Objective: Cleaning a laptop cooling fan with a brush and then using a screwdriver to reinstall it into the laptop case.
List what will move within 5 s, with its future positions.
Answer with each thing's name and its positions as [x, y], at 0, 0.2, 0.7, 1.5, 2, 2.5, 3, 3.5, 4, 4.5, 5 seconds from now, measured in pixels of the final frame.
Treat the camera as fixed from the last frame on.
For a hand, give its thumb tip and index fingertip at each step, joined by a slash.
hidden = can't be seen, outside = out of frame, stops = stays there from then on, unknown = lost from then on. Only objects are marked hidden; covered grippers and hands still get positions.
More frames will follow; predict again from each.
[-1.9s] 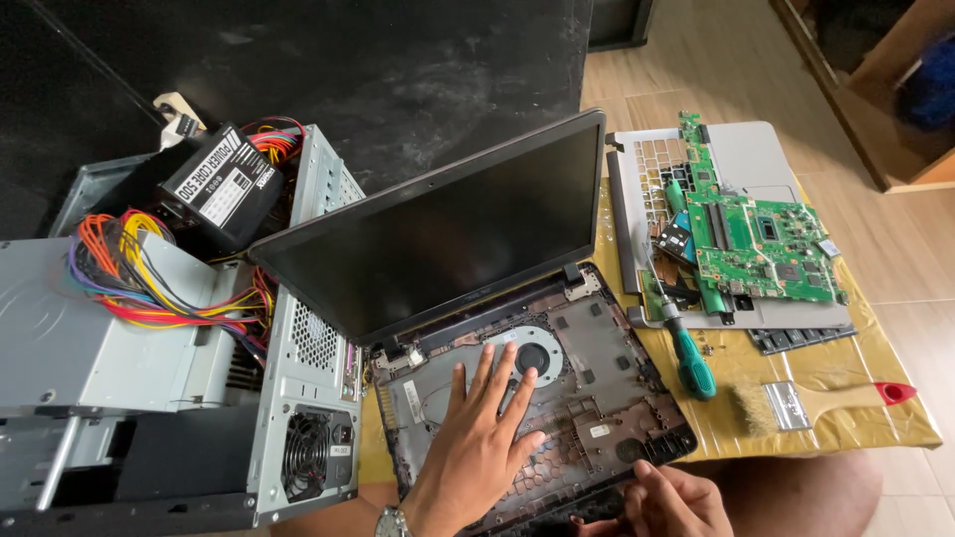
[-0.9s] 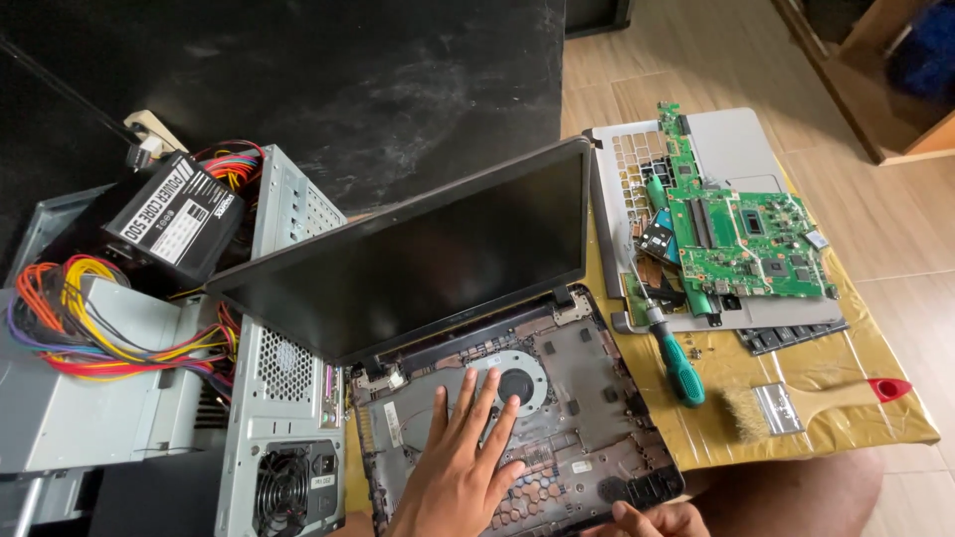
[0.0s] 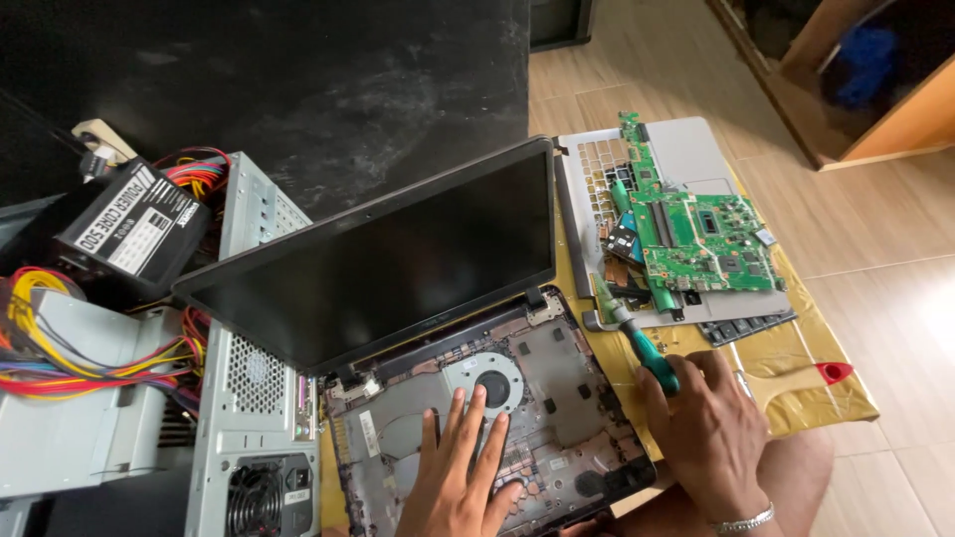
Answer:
green-handled screwdriver: [637, 339] [662, 341] [784, 392] [821, 386] [801, 374] [793, 367] [788, 373] [792, 379] [791, 384] [797, 386] [804, 384]
left hand: [522, 488]/[507, 415] [531, 494]/[513, 417] [534, 490]/[515, 419] [531, 489]/[508, 422] [530, 488]/[507, 424] [530, 487]/[508, 423] [529, 488]/[508, 422] [529, 487]/[508, 423] [622, 487]/[610, 407] [686, 460]/[672, 388] [691, 462]/[680, 396]
right hand: [641, 379]/[670, 369] [682, 379]/[706, 366] [878, 397]/[839, 386] [874, 385]/[928, 378] [846, 377]/[904, 372] [838, 372]/[894, 364] [830, 378]/[882, 370] [837, 382]/[889, 374] [839, 387]/[882, 380] [842, 390]/[879, 381] [850, 388]/[881, 375]

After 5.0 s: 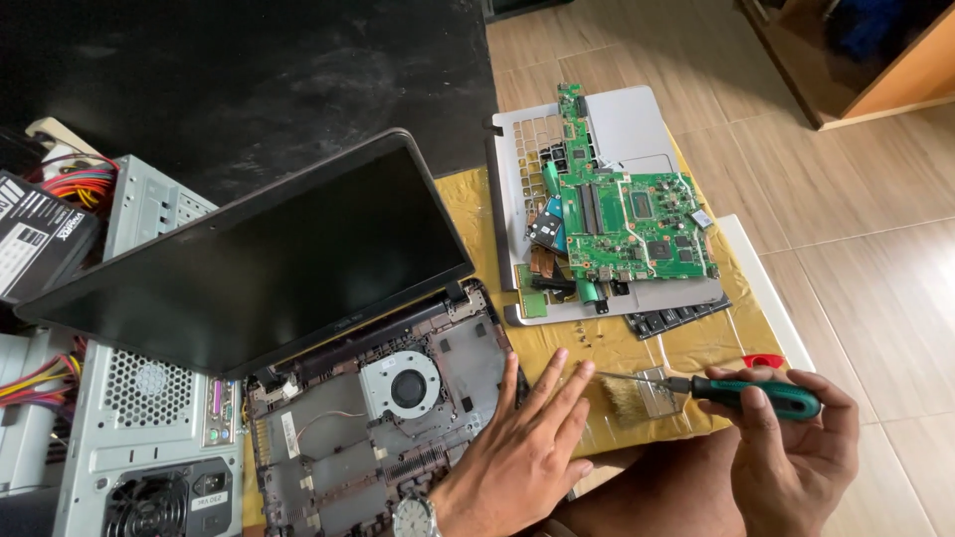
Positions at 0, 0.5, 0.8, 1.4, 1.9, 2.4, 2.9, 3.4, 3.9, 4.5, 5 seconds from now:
green-handled screwdriver: [707, 388] [719, 390] [725, 397] [701, 418] [693, 431] [659, 435] [654, 436] [646, 431] [571, 394] [490, 375] [481, 377]
left hand: [591, 468]/[586, 398] [594, 454]/[584, 402] [590, 416]/[579, 374] [562, 441]/[553, 421] [535, 452]/[528, 431] [513, 460]/[499, 424] [511, 458]/[501, 430] [492, 460]/[460, 417] [449, 455]/[408, 393] [461, 454]/[394, 391] [451, 456]/[396, 393]
right hand: [755, 391]/[788, 378] [768, 394]/[803, 382] [778, 405]/[808, 387] [765, 417]/[782, 393] [756, 435]/[781, 408] [713, 435]/[738, 411] [703, 431]/[728, 409] [704, 426]/[724, 396] [599, 387]/[647, 354] [509, 361]/[530, 323] [495, 365]/[519, 324]

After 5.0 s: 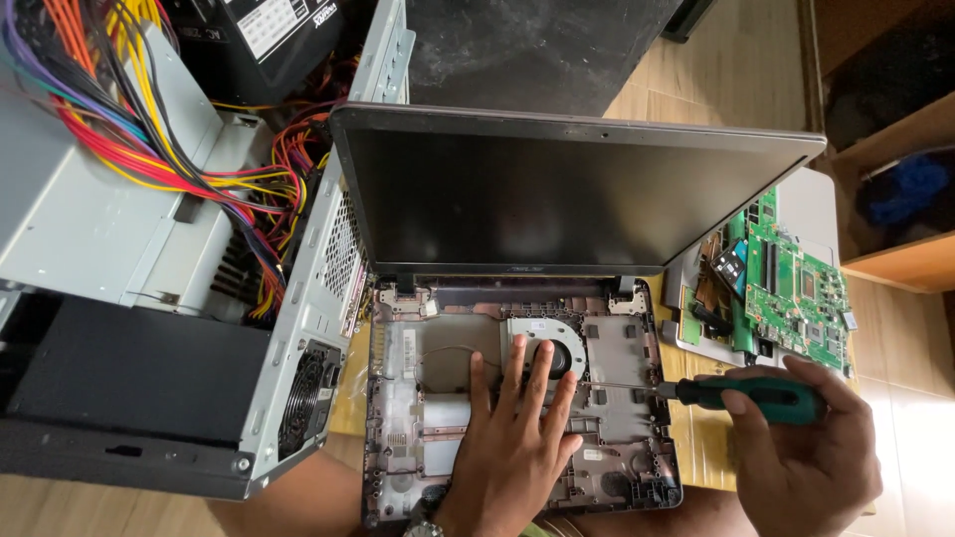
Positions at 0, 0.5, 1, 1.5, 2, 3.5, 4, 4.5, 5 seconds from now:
green-handled screwdriver: [704, 392] [699, 392] [710, 415] [710, 423] [710, 425] [677, 451] [683, 456] [675, 453] [665, 449]
left hand: [585, 444]/[576, 366] [584, 445]/[575, 367] [572, 428]/[563, 388] [569, 429]/[557, 416] [569, 429]/[556, 430] [553, 433]/[553, 434] [563, 441]/[552, 447] [555, 443]/[547, 453] [554, 438]/[547, 450]
right hand: [733, 389]/[793, 365] [721, 387]/[788, 359] [747, 410]/[803, 382] [753, 416]/[802, 388] [754, 419]/[802, 392] [700, 473]/[736, 417] [707, 480]/[746, 422] [678, 476]/[752, 427] [681, 475]/[748, 402]

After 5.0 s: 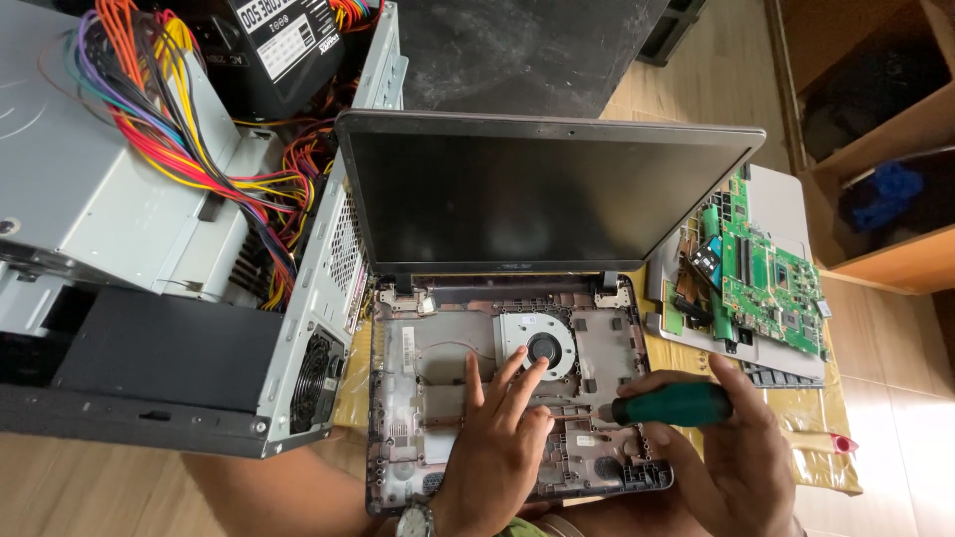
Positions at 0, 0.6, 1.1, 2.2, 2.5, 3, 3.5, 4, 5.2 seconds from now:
green-handled screwdriver: [642, 409] [686, 372] [669, 359] [636, 356] [631, 348] [663, 344] [682, 335] [681, 347] [678, 358]
left hand: [545, 418]/[538, 429] [579, 439]/[559, 363] [580, 434]/[559, 361] [580, 435]/[556, 362] [581, 435]/[558, 361] [586, 431]/[574, 366] [635, 360]/[627, 339] [647, 377]/[646, 340] [658, 378]/[665, 332]
right hand: [659, 434]/[710, 358] [710, 394]/[782, 334] [690, 379]/[751, 315] [637, 367]/[688, 317] [641, 363]/[666, 309] [640, 366]/[654, 306] [668, 362]/[670, 296] [665, 376]/[674, 317] [667, 367]/[703, 323]

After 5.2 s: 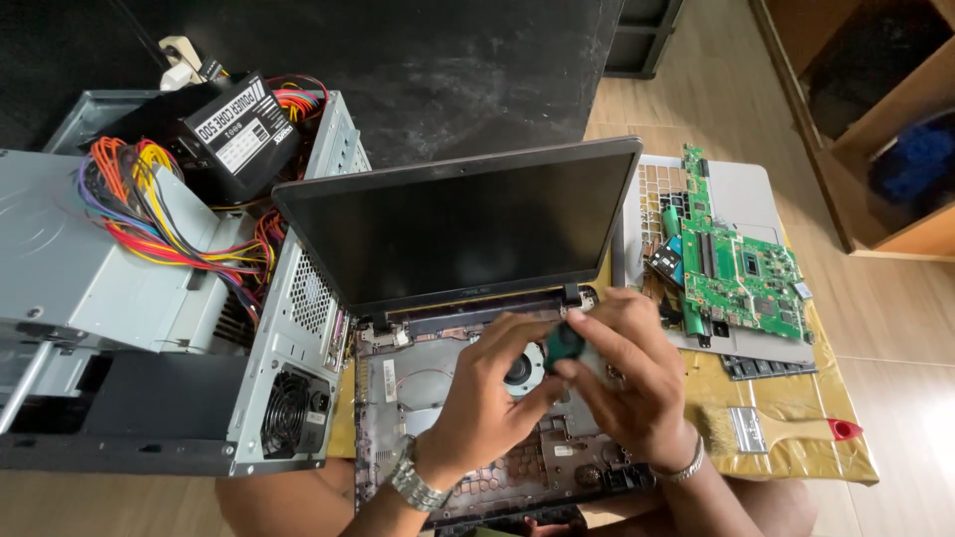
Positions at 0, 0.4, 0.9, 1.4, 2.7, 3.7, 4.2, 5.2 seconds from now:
green-handled screwdriver: [563, 349] [568, 353] [565, 346] [550, 346] [553, 352] [563, 340] [602, 345] [799, 385]
left hand: [569, 372]/[569, 329] [568, 377]/[574, 328] [571, 379]/[565, 337] [562, 377]/[569, 340] [555, 383]/[576, 354] [504, 435]/[485, 365] [505, 437]/[487, 362] [518, 427]/[497, 372]
right hand: [562, 360]/[572, 314] [550, 372]/[562, 321] [548, 359]/[573, 312] [537, 360]/[554, 324] [535, 368]/[551, 331] [564, 341]/[598, 300] [614, 349]/[675, 311] [843, 391]/[914, 385]

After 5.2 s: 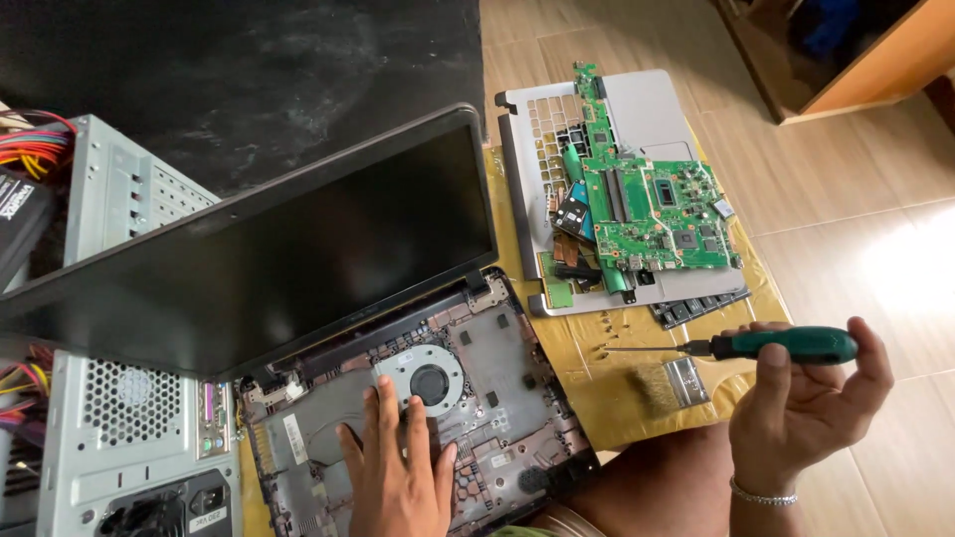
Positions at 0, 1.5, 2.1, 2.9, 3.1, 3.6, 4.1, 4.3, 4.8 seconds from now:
green-handled screwdriver: [731, 346] [605, 449] [553, 498] [543, 469] [543, 472] [563, 481] [574, 489] stops
left hand: [456, 449]/[417, 398] [444, 508]/[448, 493] [455, 500]/[447, 491] [453, 501]/[443, 473] [444, 497]/[442, 476] [451, 501]/[441, 470] [458, 501]/[436, 475] [456, 503]/[428, 478] [468, 503]/[429, 490]
right hand: [777, 344]/[851, 328] [663, 454]/[730, 383] [595, 522]/[673, 453] [580, 481]/[647, 402] [579, 486]/[647, 407] [610, 498]/[689, 418] [623, 511]/[700, 423] [628, 513]/[705, 427] [609, 514]/[696, 442]

